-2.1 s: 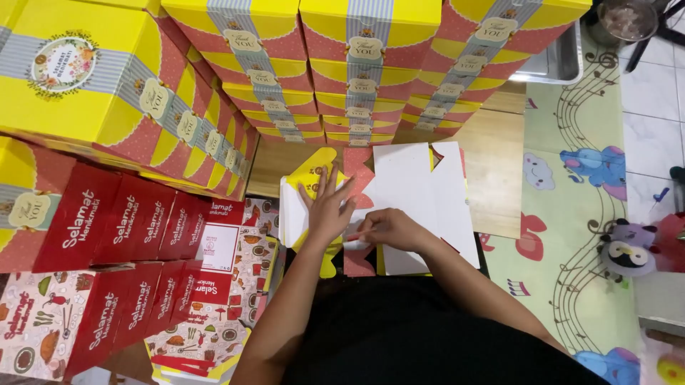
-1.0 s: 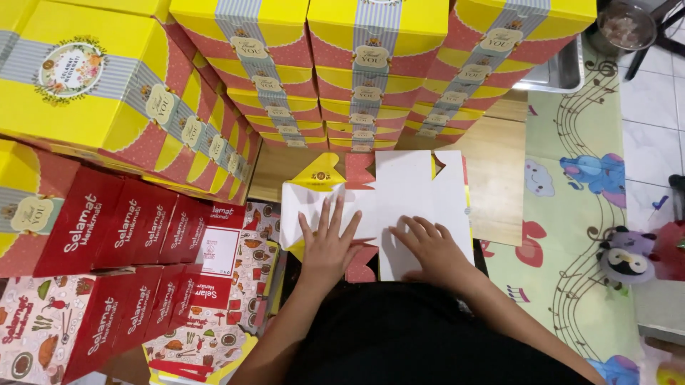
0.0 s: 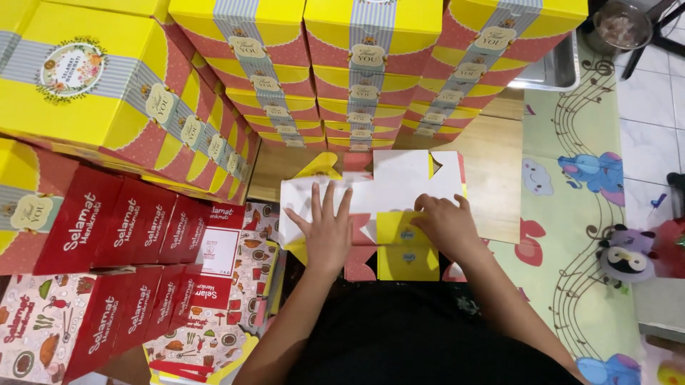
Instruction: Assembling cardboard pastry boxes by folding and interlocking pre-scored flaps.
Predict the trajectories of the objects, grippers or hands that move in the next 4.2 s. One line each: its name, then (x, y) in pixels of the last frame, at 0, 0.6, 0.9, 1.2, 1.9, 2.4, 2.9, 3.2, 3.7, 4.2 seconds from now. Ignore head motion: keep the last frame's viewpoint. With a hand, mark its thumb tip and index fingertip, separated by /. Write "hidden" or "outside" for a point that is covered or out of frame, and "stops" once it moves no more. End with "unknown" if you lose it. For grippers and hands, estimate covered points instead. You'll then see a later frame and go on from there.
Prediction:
yellow and pink pastry box: (375, 205) (375, 208) (375, 209) (373, 210) (379, 212) (377, 215) (375, 214) (377, 216) (371, 191) (369, 187)
left hand: (347, 217)/(348, 192) (394, 251)/(409, 238) (396, 260)/(407, 244) (393, 257)/(406, 242) (389, 260)/(379, 228) (309, 266)/(322, 241) (291, 226)/(274, 201) (287, 216)/(282, 201) (282, 192)/(275, 178) (385, 229)/(386, 211)
right hand: (416, 222)/(418, 211) (414, 224)/(418, 219) (421, 185)/(423, 161) (446, 158)/(424, 170) (479, 225)/(464, 202) (493, 269)/(462, 256) (465, 239)/(473, 215) (465, 237)/(468, 218) (456, 212)/(465, 203) (466, 232)/(447, 209)

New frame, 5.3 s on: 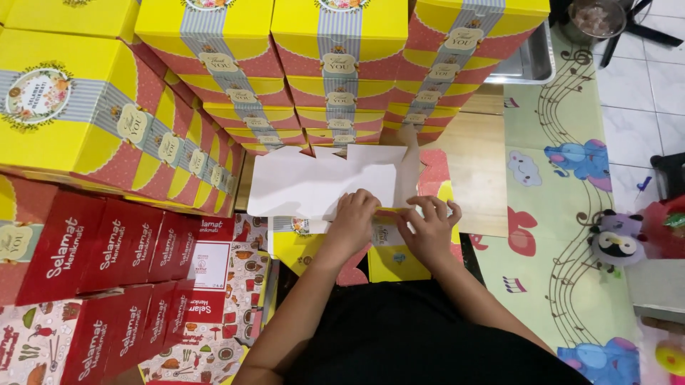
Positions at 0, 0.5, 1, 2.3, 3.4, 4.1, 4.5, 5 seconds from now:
yellow and pink pastry box: (345, 185) (340, 184) (339, 180) (347, 179) (379, 207) (413, 188) (411, 175) (399, 181)
left hand: (367, 211)/(379, 209) (315, 240)/(332, 222) (358, 216)/(353, 214) (366, 223)/(374, 213) (336, 235)/(331, 244) (359, 222)/(362, 213) (343, 217)/(354, 214) (360, 230)/(361, 219)
right hand: (402, 212)/(402, 214) (392, 216)/(378, 213) (383, 213)/(386, 215) (382, 220)/(384, 215) (422, 215)/(418, 182) (426, 214)/(414, 213) (425, 213)/(440, 214) (393, 226)/(383, 204)

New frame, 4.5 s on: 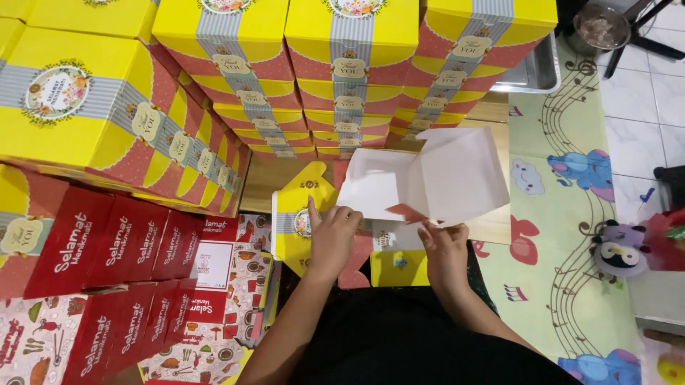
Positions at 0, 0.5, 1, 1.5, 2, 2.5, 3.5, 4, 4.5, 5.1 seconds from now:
yellow and pink pastry box: (417, 184) (405, 189) (407, 190) (407, 188) (401, 190) (404, 188) (397, 189) (400, 190) (403, 197) (404, 213)
left hand: (349, 224)/(360, 221) (366, 237)/(367, 226) (368, 225)/(365, 227) (363, 216)/(361, 215) (359, 227)/(370, 222) (358, 227)/(369, 215) (342, 224)/(336, 223) (353, 221)/(354, 222) (361, 232)/(361, 213) (362, 223)/(350, 202)
right hand: (430, 222)/(446, 223) (399, 234)/(389, 212) (395, 229)/(390, 227) (419, 222)/(411, 220) (377, 231)/(379, 228) (383, 226)/(384, 222) (384, 228)/(376, 222) (384, 232)/(370, 215) (374, 243)/(381, 243) (417, 246)/(441, 230)

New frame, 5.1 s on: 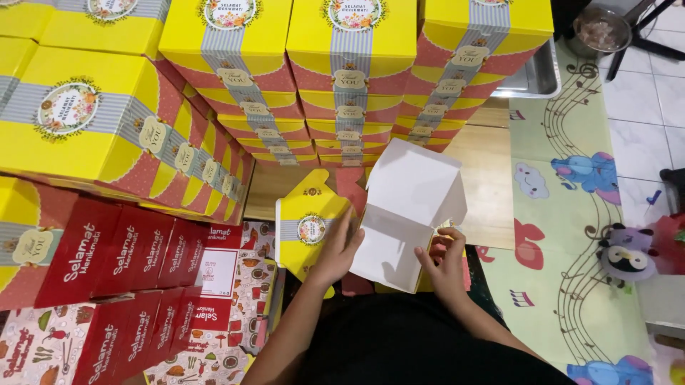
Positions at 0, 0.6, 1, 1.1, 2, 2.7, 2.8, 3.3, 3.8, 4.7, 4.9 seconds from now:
yellow and pink pastry box: (407, 216) (410, 227) (381, 222) (365, 211) (369, 197) (365, 198) stops
left hand: (364, 226)/(352, 205) (367, 242)/(356, 210) (347, 215)/(339, 186) (342, 197)/(326, 171) (328, 219)/(326, 187) (337, 217)/(328, 184) (338, 218)/(327, 185) (335, 215)/(324, 183) (336, 219)/(328, 182) (346, 213)/(329, 184) (345, 219)/(328, 185)
right hand: (419, 248)/(443, 232) (427, 261)/(433, 238) (391, 216)/(402, 184) (387, 200)/(400, 168) (410, 203)/(407, 178) (398, 210)/(400, 180) (397, 210)/(400, 180) (393, 215)/(397, 182) stops

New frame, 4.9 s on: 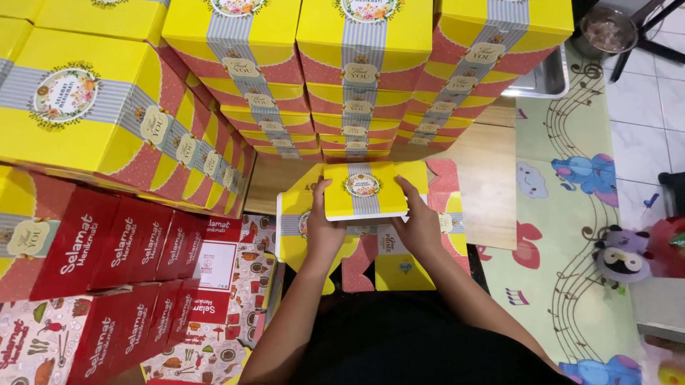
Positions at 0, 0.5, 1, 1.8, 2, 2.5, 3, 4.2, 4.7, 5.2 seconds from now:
yellow and pink pastry box: (364, 192) (365, 194) (364, 195) (368, 196) (368, 197) (368, 197) (366, 198) (249, 261) (223, 267) (219, 256)
left hand: (347, 216)/(331, 181) (335, 219)/(331, 186) (325, 227)/(331, 187) (336, 231)/(338, 219) (337, 230)/(339, 218) (338, 231)/(341, 220) (336, 232)/(339, 223) (243, 295)/(212, 283) (226, 295)/(200, 301) (248, 276)/(238, 258)
right hand: (395, 213)/(402, 179) (397, 211)/(397, 177) (409, 210)/(398, 182) (407, 218)/(402, 209) (405, 216)/(400, 211) (404, 216)/(400, 213) (403, 218)/(400, 217) (379, 230)/(372, 216) (380, 231)/(373, 225) (379, 231)/(371, 226)

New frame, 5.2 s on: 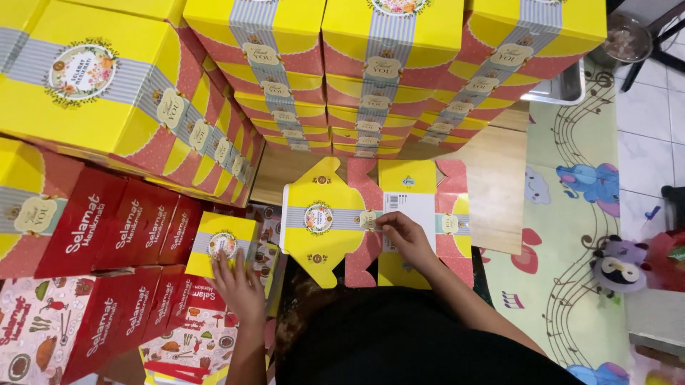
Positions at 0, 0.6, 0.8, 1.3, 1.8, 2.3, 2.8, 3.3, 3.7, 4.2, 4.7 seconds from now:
yellow and pink pastry box blank: (377, 221) (377, 221) (377, 221) (385, 226) (396, 229) (432, 254) (398, 234) (387, 234) (376, 234) (394, 240) (403, 237)
left hand: (250, 267)/(241, 248) (245, 252)/(231, 239) (266, 250)/(256, 229) (313, 233)/(286, 212) (293, 232)/(264, 214) (275, 240)/(268, 244) (270, 239)/(269, 239) (274, 239)/(271, 221) (273, 234)/(264, 213) (322, 229)/(337, 205) (386, 223)/(376, 197)
right hand: (386, 229)/(378, 224) (389, 226)/(382, 219) (428, 221)/(427, 204) (448, 219)/(470, 200) (478, 224)/(479, 204) (522, 274)/(524, 247) (473, 240)/(469, 235) (445, 227)/(440, 208) (395, 227)/(392, 206) (394, 224)/(392, 200) (403, 219)/(404, 194)

